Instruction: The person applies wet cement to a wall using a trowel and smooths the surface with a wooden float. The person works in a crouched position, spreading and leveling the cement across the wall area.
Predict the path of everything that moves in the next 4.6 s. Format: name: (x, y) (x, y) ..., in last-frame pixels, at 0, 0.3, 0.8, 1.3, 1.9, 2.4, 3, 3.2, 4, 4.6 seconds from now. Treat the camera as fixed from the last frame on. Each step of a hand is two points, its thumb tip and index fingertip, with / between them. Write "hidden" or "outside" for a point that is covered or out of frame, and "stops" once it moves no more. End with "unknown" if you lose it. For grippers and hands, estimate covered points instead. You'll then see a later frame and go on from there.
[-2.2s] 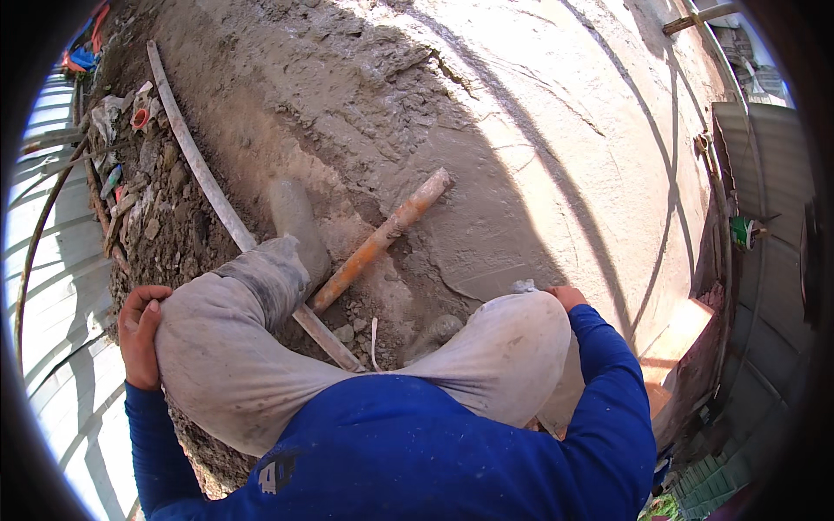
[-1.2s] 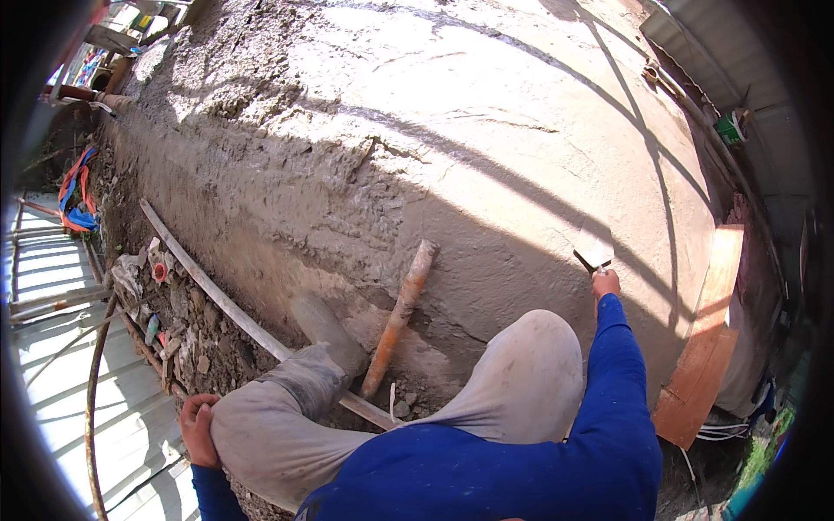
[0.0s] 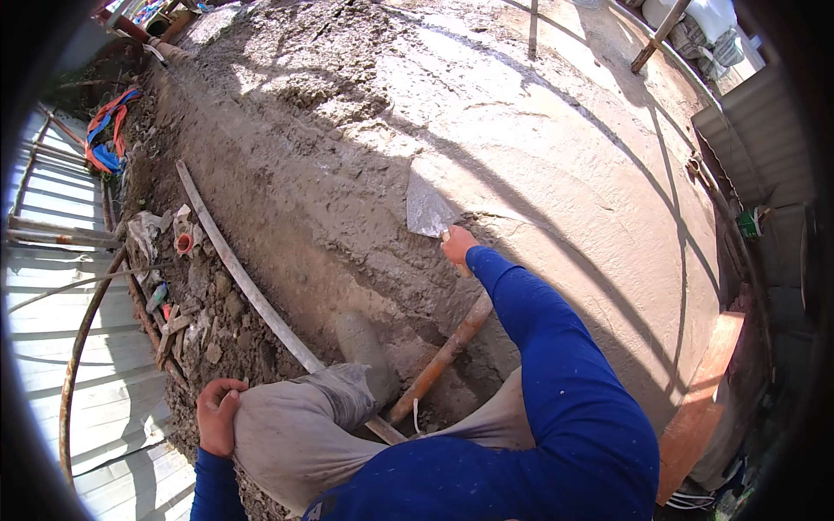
pointed steel trowel with wooden handle: (429, 215) (447, 244) (427, 230) (489, 211) (438, 237) (501, 223) (426, 199) (467, 175) (466, 196) (518, 226)
left hand: (234, 395)/(240, 389) (243, 397)/(249, 392) (295, 477)/(276, 460) (309, 485)/(289, 465) (316, 481)/(295, 460) (306, 485)/(286, 466) (300, 481)/(281, 462) (298, 480)/(279, 460) (303, 475)/(283, 455) (302, 469)/(282, 449)
right hand: (442, 244)/(446, 244) (478, 267)/(481, 260) (455, 271)/(459, 259) (509, 244)/(507, 222) (474, 263)/(462, 243) (525, 256)/(521, 233) (458, 224)/(449, 204) (487, 197)/(485, 180) (480, 226)/(483, 216) (543, 265)/(544, 245)

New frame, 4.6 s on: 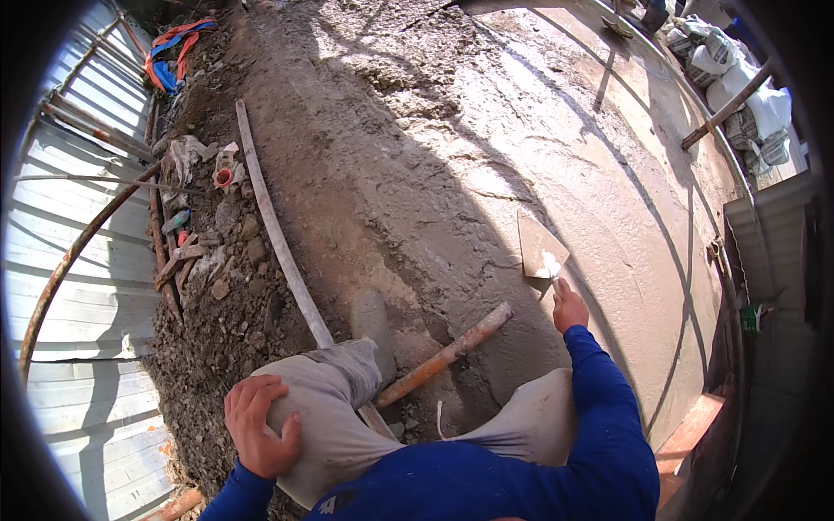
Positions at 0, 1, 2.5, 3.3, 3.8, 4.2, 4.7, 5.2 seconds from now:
pointed steel trowel with wooden handle: (543, 255) (593, 279) (625, 356) (482, 175) (547, 261) (493, 207) (458, 194) (473, 209)
left hand: (294, 420)/(281, 394) (285, 406)/(270, 382) (274, 389)/(263, 362) (280, 299)/(283, 272) (293, 236)/(300, 217) (309, 221)/(316, 208) (319, 218)/(326, 208) (286, 237)/(292, 225)
right hand: (557, 297)/(562, 279) (573, 296)/(579, 299) (606, 364)/(614, 366) (463, 205)/(484, 196) (517, 276)/(534, 279) (463, 235)/(482, 235) (439, 237)/(457, 231) (467, 237)/(473, 234)

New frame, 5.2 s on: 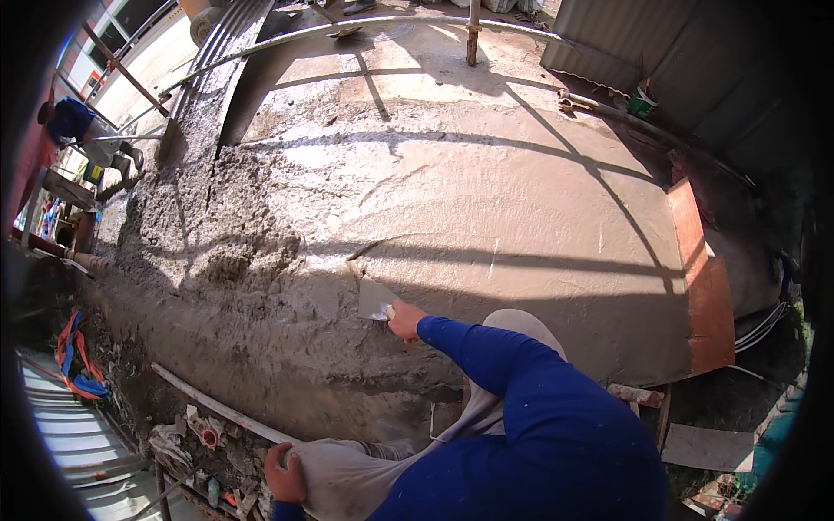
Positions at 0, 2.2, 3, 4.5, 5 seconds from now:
pointed steel trowel with wooden handle: (375, 303) (382, 309) (376, 300) (375, 271) (360, 286)
left hand: (295, 458)/(289, 447) (688, 352)/(680, 315) (364, 481)/(346, 457) (327, 508)/(304, 499) (329, 516)/(306, 506)
right hand: (392, 325)/(393, 317) (398, 323)/(390, 324) (366, 324)/(364, 325) (397, 311)/(400, 300) (386, 314)/(391, 310)

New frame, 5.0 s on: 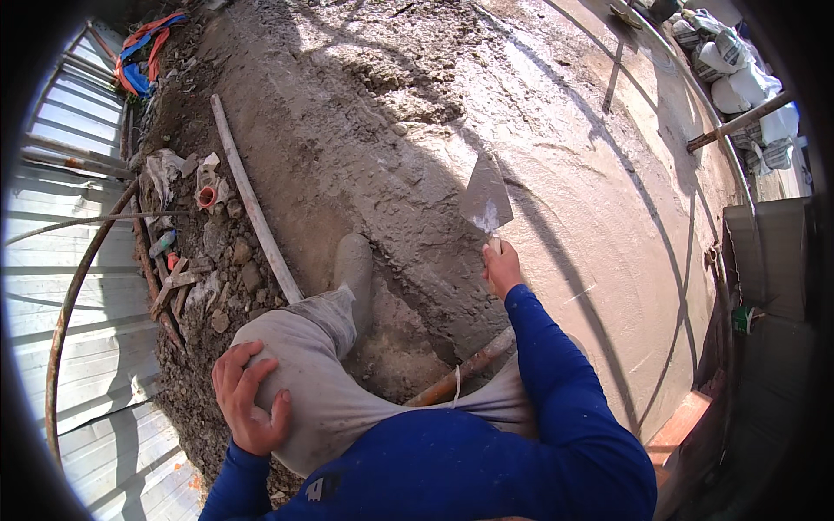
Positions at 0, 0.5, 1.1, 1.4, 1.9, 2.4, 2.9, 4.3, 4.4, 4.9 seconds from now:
pointed steel trowel with wooden handle: (487, 206) (477, 211) (394, 278) (409, 262) (383, 259) (435, 226) (479, 221) (470, 184) (450, 174) (440, 184)
left hand: (285, 396)/(270, 368) (277, 392)/(264, 363) (275, 382)/(263, 349) (274, 387)/(261, 358) (275, 384)/(261, 357) (272, 386)/(258, 361) (268, 384)/(255, 358) (248, 350)/(237, 326) (243, 343)/(232, 320) (241, 282)/(237, 254)
right hand: (485, 248)/(488, 249) (496, 245)/(506, 236) (418, 286)/(432, 288) (436, 271)/(448, 271) (407, 264)/(420, 266) (457, 249)/(467, 254) (506, 229)/(515, 228) (458, 214)/(474, 205) (439, 203)/(456, 192) (455, 224)/(451, 205)

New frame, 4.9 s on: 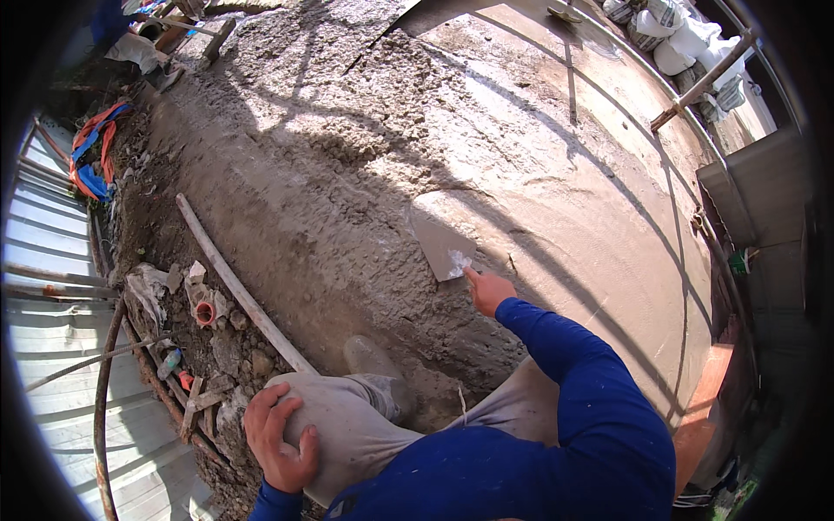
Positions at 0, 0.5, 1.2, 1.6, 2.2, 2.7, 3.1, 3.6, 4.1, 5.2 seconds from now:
pointed steel trowel with wooden handle: (448, 254) (478, 222) (537, 216) (452, 194) (534, 230) (588, 300) (560, 217) (424, 174) (525, 225) (584, 227)
left hand: (312, 433)/(295, 407) (296, 431)/(279, 405) (288, 413)/(275, 387) (282, 413)/(268, 388) (276, 411)/(264, 384) (273, 410)/(259, 381) (268, 411)/(255, 384) (270, 406)/(257, 382) (273, 418)/(259, 395) (289, 444)/(268, 418)
right hand: (474, 290)/(463, 272) (502, 256)/(492, 239) (535, 242)/(538, 237) (454, 225)/(459, 211) (540, 269)/(539, 248) (574, 316)/(581, 315) (551, 228)/(548, 232) (424, 200)/(432, 195) (529, 268)/(531, 250) (574, 242)/(574, 242)

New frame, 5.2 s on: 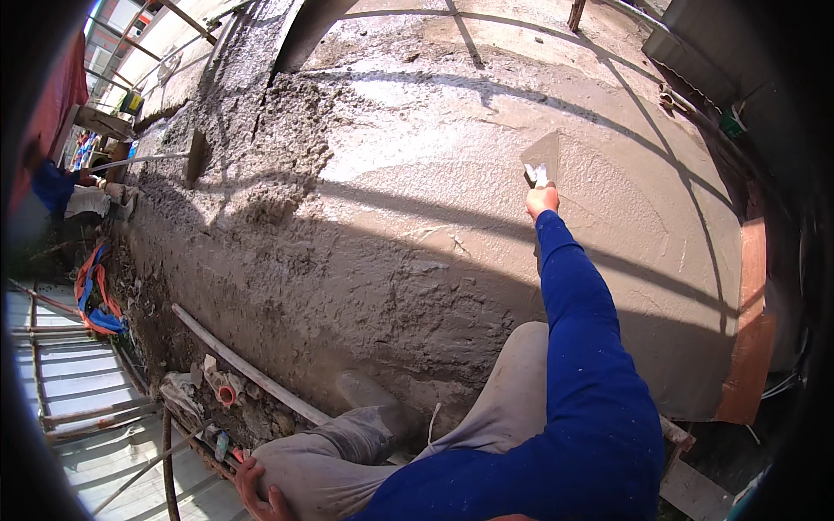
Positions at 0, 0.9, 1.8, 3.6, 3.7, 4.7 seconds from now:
pointed steel trowel with wooden handle: (541, 167) (358, 208) (663, 241) (651, 225) (656, 232) (408, 143)
left hand: (276, 483)/(261, 466) (268, 482)/(255, 464) (296, 488)/(274, 468) (284, 500)/(258, 479) (284, 496)/(260, 475) (268, 492)/(255, 475)
right hand: (535, 188)/(537, 187) (382, 235)/(378, 222) (652, 253)/(658, 253) (635, 248)/(645, 236) (643, 253)/(653, 244) (404, 171)/(412, 161)

